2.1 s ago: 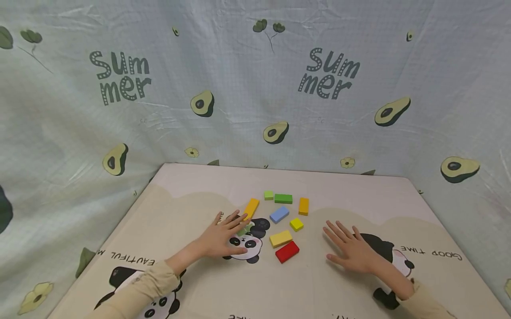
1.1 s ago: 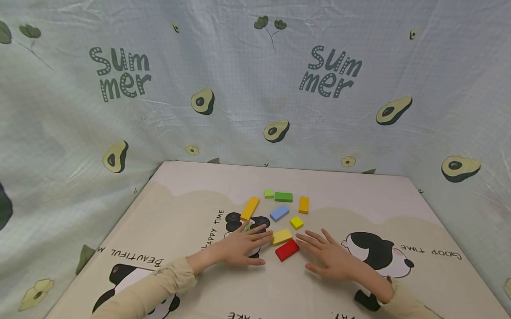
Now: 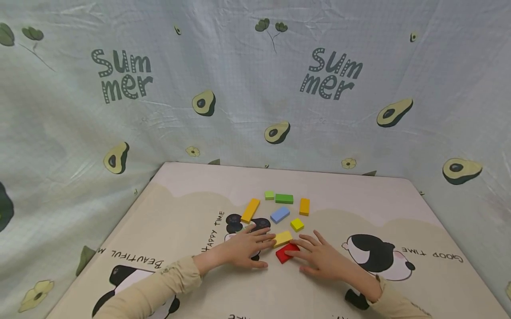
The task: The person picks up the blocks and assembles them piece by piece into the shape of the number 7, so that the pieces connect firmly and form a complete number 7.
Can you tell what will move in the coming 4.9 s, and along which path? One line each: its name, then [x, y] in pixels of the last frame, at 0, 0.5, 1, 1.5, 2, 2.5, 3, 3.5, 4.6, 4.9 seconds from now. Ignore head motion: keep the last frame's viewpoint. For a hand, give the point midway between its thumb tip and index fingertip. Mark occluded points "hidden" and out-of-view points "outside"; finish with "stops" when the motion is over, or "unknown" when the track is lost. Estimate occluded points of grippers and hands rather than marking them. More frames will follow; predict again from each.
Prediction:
red rectangular block: [287, 253] [292, 254] [293, 254] [305, 256] [318, 262] [324, 269] [323, 267] [324, 266] [322, 270] [322, 271]
right hand: [289, 262] [291, 259] [292, 257] [302, 254] [318, 262] [323, 267] [319, 265] [317, 270] [314, 277] [313, 277]

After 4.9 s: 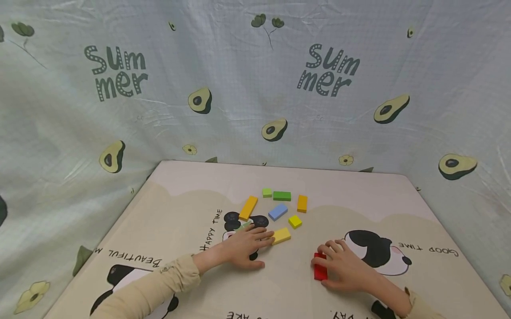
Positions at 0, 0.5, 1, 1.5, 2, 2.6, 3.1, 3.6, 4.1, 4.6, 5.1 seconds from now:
pale yellow rectangular block: [280, 236] [280, 236] [280, 236] [280, 236] [280, 236] [281, 238] [281, 238] [279, 238] [285, 238] [299, 240] [312, 238]

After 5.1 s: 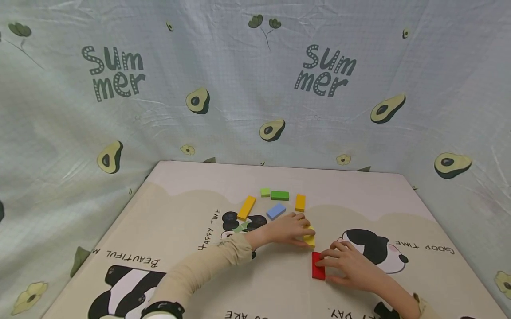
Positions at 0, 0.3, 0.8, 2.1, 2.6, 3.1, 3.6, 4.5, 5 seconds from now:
left hand: [308, 242] [311, 243] [315, 247] [313, 249] [308, 256] [309, 260] stops
right hand: [317, 273] [316, 272] [317, 272] [318, 273] [322, 272] [324, 256] [317, 225] [300, 206] [296, 207]

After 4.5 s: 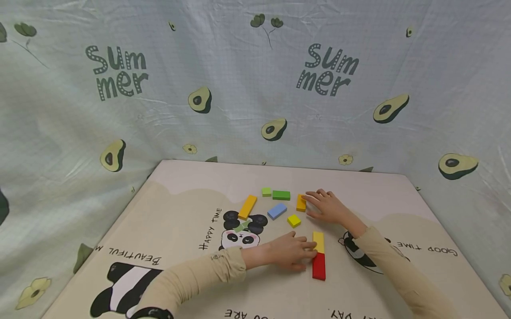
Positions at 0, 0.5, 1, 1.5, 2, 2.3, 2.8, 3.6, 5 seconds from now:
short orange block: [301, 203] [301, 203] [302, 204] [303, 204] [306, 207] [308, 209] [313, 214] [317, 222] [317, 223]
right hand: [301, 205] [297, 207] [297, 207] [298, 207] [301, 210] [303, 213] [307, 219] [313, 228] [312, 227]

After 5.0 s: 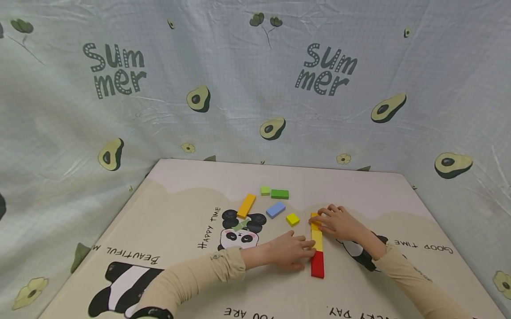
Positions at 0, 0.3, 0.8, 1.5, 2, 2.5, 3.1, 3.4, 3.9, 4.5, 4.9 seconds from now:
left hand: [307, 261] [307, 260] [309, 261] [309, 263] [309, 262] [303, 254] [272, 225] [262, 219] [253, 212] [249, 213] [248, 212]

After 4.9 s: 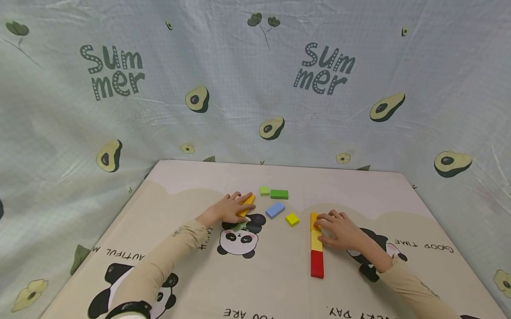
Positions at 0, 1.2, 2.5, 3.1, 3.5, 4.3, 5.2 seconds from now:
long orange block: [247, 206] [246, 206] [253, 206] [265, 205] [280, 202] [304, 198] [311, 200]
left hand: [248, 213] [245, 209] [252, 209] [264, 209] [278, 206] [302, 201] [308, 203]

